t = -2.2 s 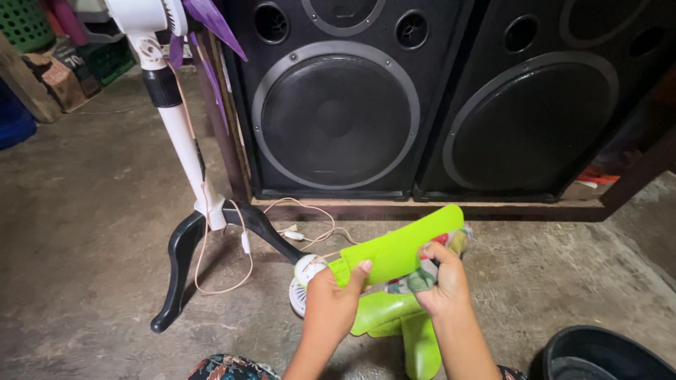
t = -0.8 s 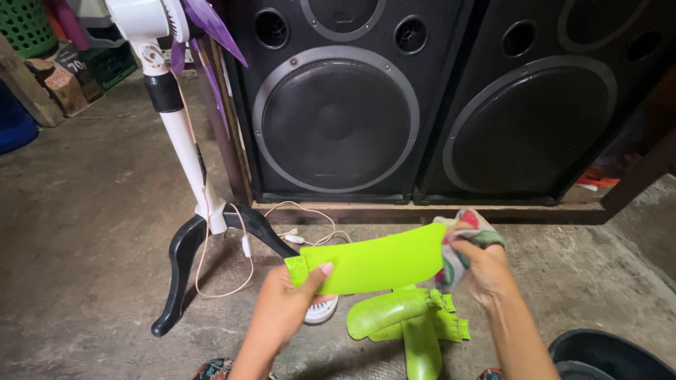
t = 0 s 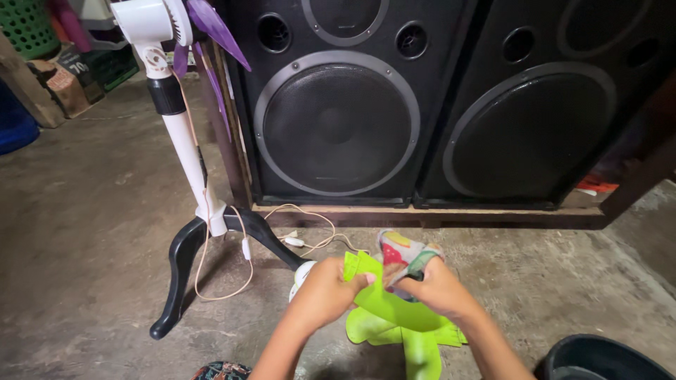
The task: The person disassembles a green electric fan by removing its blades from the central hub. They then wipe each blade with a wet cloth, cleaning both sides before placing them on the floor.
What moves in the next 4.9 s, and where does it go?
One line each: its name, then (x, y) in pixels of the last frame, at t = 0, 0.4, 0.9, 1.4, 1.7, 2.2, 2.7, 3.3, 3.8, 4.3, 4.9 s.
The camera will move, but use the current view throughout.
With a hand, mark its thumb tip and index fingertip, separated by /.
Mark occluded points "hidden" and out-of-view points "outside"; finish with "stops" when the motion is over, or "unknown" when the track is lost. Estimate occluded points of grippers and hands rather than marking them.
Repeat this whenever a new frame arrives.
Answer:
green plastic fan blade: (393, 303) (397, 311) (400, 316) (368, 313) (364, 317) (379, 308) (386, 316) (362, 314) (377, 321) (386, 315) (379, 306)
fruit-print cloth: (405, 256) (399, 255) (400, 250) (420, 246) (420, 243) (428, 244) (418, 244) (445, 258) (412, 271) (422, 269) (409, 262)
left hand: (371, 279)/(369, 278) (383, 288)/(381, 276) (380, 288)/(379, 283) (382, 258)/(379, 239) (385, 258)/(381, 240) (383, 246)/(368, 227) (382, 261)/(385, 251) (363, 254)/(362, 243) (386, 267)/(379, 251) (395, 259)/(392, 241) (383, 234)/(373, 213)
right hand: (389, 284)/(385, 261) (383, 274)/(379, 244) (387, 265)/(384, 246) (397, 250)/(397, 246) (399, 252)/(400, 244) (412, 230)/(407, 228) (426, 246)/(413, 233) (448, 255)/(442, 227) (411, 270)/(399, 248) (414, 256)/(409, 244) (409, 268)/(398, 234)

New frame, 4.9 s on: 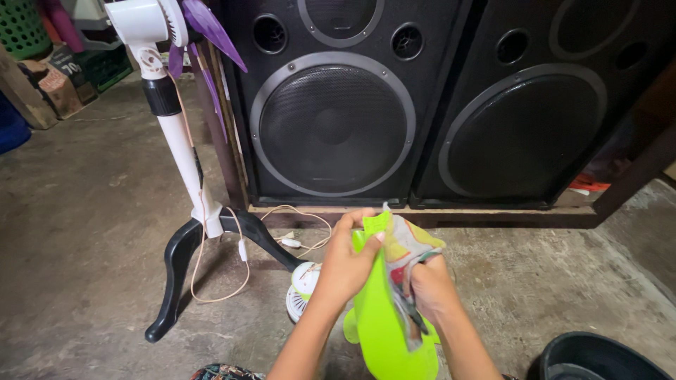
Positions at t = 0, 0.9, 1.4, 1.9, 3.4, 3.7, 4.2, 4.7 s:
green plastic fan blade: (378, 306) (387, 312) (388, 313) (401, 316) (375, 296) (388, 305) (379, 313) (375, 295)
fruit-print cloth: (408, 262) (418, 263) (418, 263) (425, 248) (436, 233) (436, 238) (434, 247) (443, 255)
left hand: (381, 235)/(371, 213) (387, 231)/(399, 222) (390, 232)/(401, 221) (395, 239)/(410, 217) (393, 248)/(393, 235) (403, 259)/(404, 245) (391, 260)/(393, 248) (374, 252)/(374, 240)
right hand: (407, 268)/(396, 234) (410, 262)/(406, 250) (407, 260)/(401, 250) (409, 262)/(412, 234) (429, 244)/(429, 219) (425, 249)/(425, 224) (417, 253)/(423, 229) (470, 220)/(439, 214)

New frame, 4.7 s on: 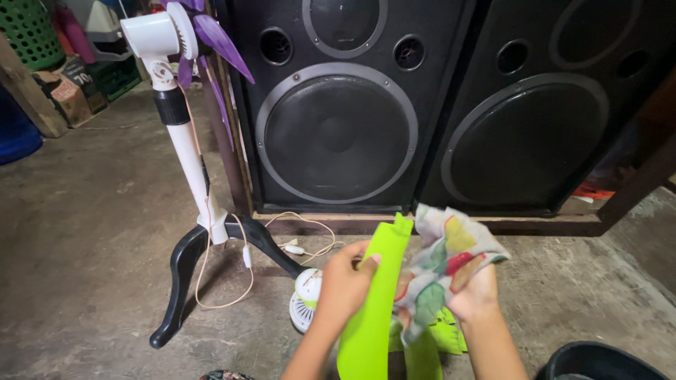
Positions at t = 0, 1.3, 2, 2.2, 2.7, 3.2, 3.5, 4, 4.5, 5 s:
green plastic fan blade: (376, 301) (397, 309) (401, 311) (395, 316) (402, 318) (382, 301) (378, 302) (372, 292) (367, 276) outside
fruit-print cloth: (444, 262) (441, 247) (443, 243) (425, 252) (435, 250) (429, 252) (415, 256) (416, 255) (409, 271) (404, 273)
left hand: (375, 258)/(375, 246) (400, 264)/(398, 251) (401, 269)/(399, 259) (394, 269)/(395, 259) (397, 269)/(397, 255) (384, 254)/(385, 244) (384, 247)/(381, 232) (369, 253)/(358, 223) (328, 226)/(344, 220) (386, 270)/(385, 263)
right hand: (470, 228)/(439, 222) (441, 230)/(435, 224) (440, 225)/(429, 224) (420, 240)/(418, 229) (426, 247)/(425, 233) (419, 246)/(416, 235) (402, 247)/(406, 232) (413, 236)/(400, 225) (398, 259)/(390, 248) (409, 293)/(398, 280)

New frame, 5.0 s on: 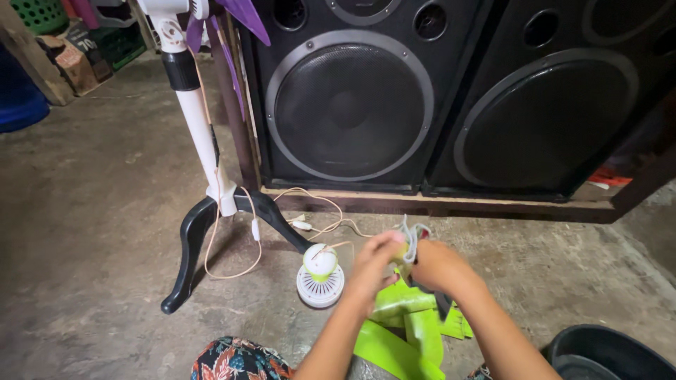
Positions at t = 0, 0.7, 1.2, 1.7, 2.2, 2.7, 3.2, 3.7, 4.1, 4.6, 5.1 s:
green plastic fan blade: (391, 353) (391, 353) (391, 353) (391, 353) (383, 347) (387, 339) (377, 296) (413, 245) (382, 211) (402, 206) (387, 179)
fruit-print cloth: (412, 251) (413, 281) (429, 282) (445, 294) (414, 357) (416, 346) (424, 302) (385, 248) (421, 231) (419, 204) (430, 190)
left hand: (395, 247)/(394, 241) (400, 216)/(407, 224) (412, 256)/(413, 259) (400, 276)/(391, 273) (372, 352)/(358, 329) (378, 315)/(368, 312) (371, 278)/(376, 279) (371, 238)/(387, 234) (371, 224)/(391, 216) (387, 223)/(407, 219) (360, 210)/(384, 206)
right hand: (416, 271)/(406, 257) (421, 300)/(405, 290) (457, 255)/(452, 249) (443, 277)/(462, 259) (413, 343)/(433, 322) (416, 331)/(431, 313) (447, 269)/(440, 268) (377, 262)/(379, 246) (428, 220)/(427, 205) (432, 193)/(420, 188) (446, 186)/(432, 192)

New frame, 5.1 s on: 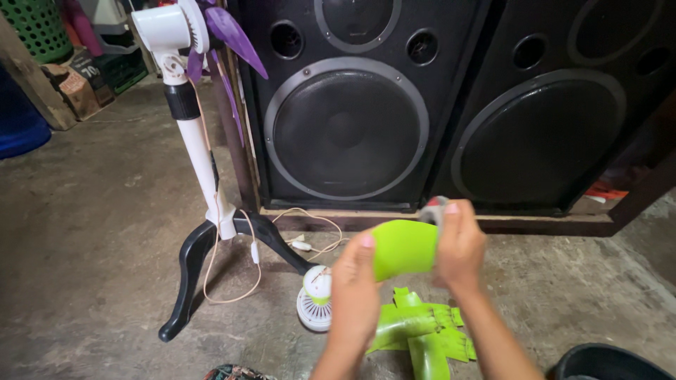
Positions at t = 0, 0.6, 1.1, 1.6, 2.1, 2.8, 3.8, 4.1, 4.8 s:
green plastic fan blade: (405, 247) (405, 236) (408, 232) (403, 235) (404, 293) (421, 261) (415, 275) (406, 280) (389, 283)
fruit-print cloth: (435, 212) (459, 207) (522, 230) (497, 211) (477, 213) (471, 212) (456, 218) (447, 212) (411, 215)
left hand: (366, 236)/(390, 231) (344, 235)/(374, 226) (324, 237)/(350, 222) (337, 236)/(325, 221) (426, 263)/(432, 231) (426, 261)/(430, 212) (428, 255)/(424, 216) (421, 243)/(420, 207) (399, 247)/(397, 212)
right hand: (451, 209)/(437, 214) (484, 192)/(471, 197) (561, 221)/(538, 209) (486, 202)/(515, 178) (470, 207)/(499, 180) (449, 209)/(481, 194) (436, 222)/(465, 204) (431, 216)/(451, 196) (412, 238)/(403, 214)

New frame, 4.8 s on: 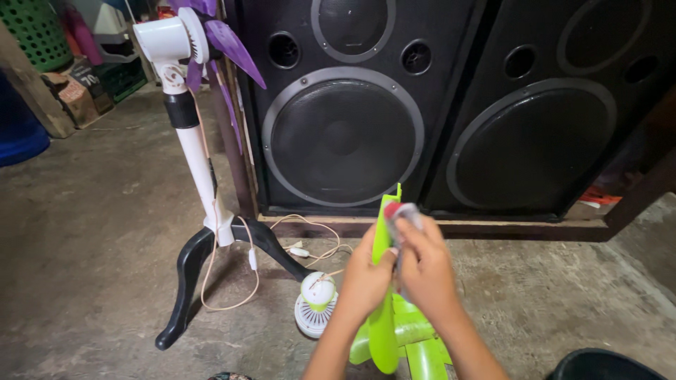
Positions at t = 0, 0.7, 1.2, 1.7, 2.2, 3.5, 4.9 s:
green plastic fan blade: (382, 285) (379, 283) (381, 279) (376, 278) (391, 281) (370, 270) (373, 261)
fruit-print cloth: (404, 220) (401, 213) (422, 229) (400, 225) (425, 223) (387, 262) (395, 227)
left hand: (393, 251)/(391, 217) (392, 248)/(391, 213) (391, 253)/(386, 218) (386, 245)/(383, 213) (399, 253)/(392, 218) (360, 209)/(389, 226) (354, 191)/(396, 220)
right hand: (405, 242)/(396, 218) (405, 238)/(393, 211) (428, 235)/(423, 212) (410, 250)/(393, 220) (432, 247)/(423, 218) (399, 283)/(383, 256) (406, 252)/(384, 215)

